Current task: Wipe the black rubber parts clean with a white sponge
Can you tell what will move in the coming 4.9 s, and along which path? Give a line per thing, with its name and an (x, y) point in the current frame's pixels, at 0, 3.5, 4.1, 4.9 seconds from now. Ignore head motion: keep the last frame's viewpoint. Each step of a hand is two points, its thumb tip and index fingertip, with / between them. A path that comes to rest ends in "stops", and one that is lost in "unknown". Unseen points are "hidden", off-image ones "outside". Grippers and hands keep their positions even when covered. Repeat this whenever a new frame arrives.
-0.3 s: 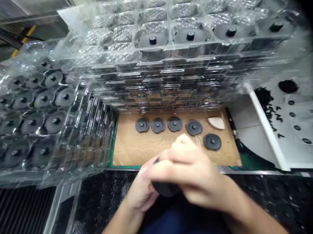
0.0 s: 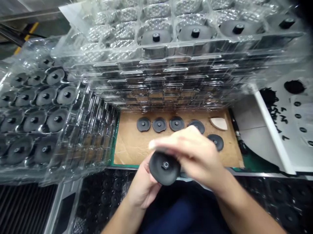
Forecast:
black rubber disc: hidden (160, 158) (157, 154) (160, 168)
white wedge sponge: (156, 146) (160, 143) (150, 154) (175, 138)
right hand: (171, 152)/(155, 153) (169, 143)/(156, 144) (164, 155)/(153, 146) (178, 140)/(168, 138)

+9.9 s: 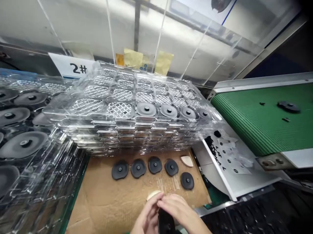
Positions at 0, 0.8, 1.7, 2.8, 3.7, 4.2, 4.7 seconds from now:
black rubber disc: (166, 222) (119, 212) (141, 211) (141, 201) (151, 218) (161, 228) (161, 228)
white wedge sponge: (154, 195) (156, 199) (157, 193) (174, 222) (160, 231) (156, 212) (153, 196)
left hand: (154, 231)/(159, 192) (107, 223)/(114, 192) (142, 231)/(132, 195) (140, 211)/(135, 186) (158, 218)/(151, 195) (164, 225)/(157, 199) (159, 229)/(157, 203)
right hand: (164, 230)/(158, 204) (154, 205)/(151, 190) (159, 208)/(150, 200) (173, 207)/(165, 211) (156, 225)/outside (172, 210)/(161, 210) (162, 199)/(149, 203)

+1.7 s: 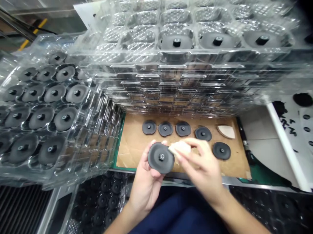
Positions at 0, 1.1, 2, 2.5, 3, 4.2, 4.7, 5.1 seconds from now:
black rubber disc: (161, 158) (161, 150) (172, 166) (180, 176) (180, 176) (158, 160) (173, 164) (182, 172)
white wedge sponge: (180, 149) (195, 176) (178, 178) (176, 163) (175, 149) (161, 174) (160, 173) (191, 162)
left hand: (161, 172)/(154, 144) (160, 157)/(157, 138) (178, 168)/(173, 150) (183, 175)/(180, 154) (178, 176)/(179, 157) (164, 167)/(159, 145) (176, 181)/(173, 150) unknown
right hand: (180, 161)/(171, 152) (196, 165)/(187, 166) (175, 172)/(164, 176) (196, 166)/(182, 163) (185, 154)/(169, 154) (158, 168)/(150, 167) (179, 177)/(167, 173) (200, 176)/(180, 177)

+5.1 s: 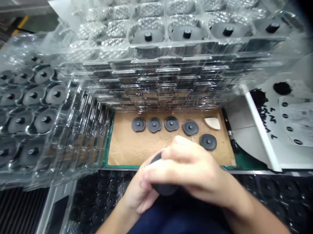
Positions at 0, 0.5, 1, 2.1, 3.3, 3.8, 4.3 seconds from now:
black rubber disc: (159, 162) (170, 172) (168, 170) (157, 169) (134, 152) (152, 170) (159, 170)
white wedge sponge: (170, 154) (197, 144) hidden (149, 182) (166, 161) (155, 153) hidden
right hand: (168, 163)/(153, 167) (191, 151)/(185, 143) (181, 168)/(163, 161) (161, 185)/(144, 182) (169, 155)/(166, 152) (153, 154)/(140, 159) (161, 153)/(146, 158)

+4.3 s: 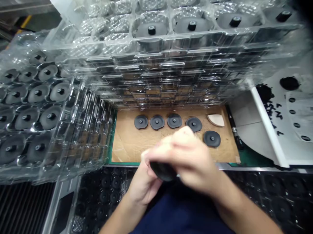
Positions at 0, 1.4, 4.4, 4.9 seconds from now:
black rubber disc: (163, 166) (132, 172) outside outside
left hand: (159, 163)/(163, 143) (140, 172)/(156, 149) (104, 229)/(108, 222) outside
right hand: (166, 149)/(151, 153) (157, 149)/(143, 152) unknown

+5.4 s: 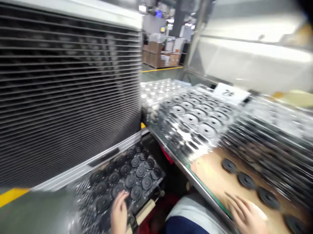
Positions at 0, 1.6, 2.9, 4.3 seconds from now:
black rubber disc: hidden hidden (301, 205) (301, 191)
white wedge sponge: hidden outside (284, 210) outside

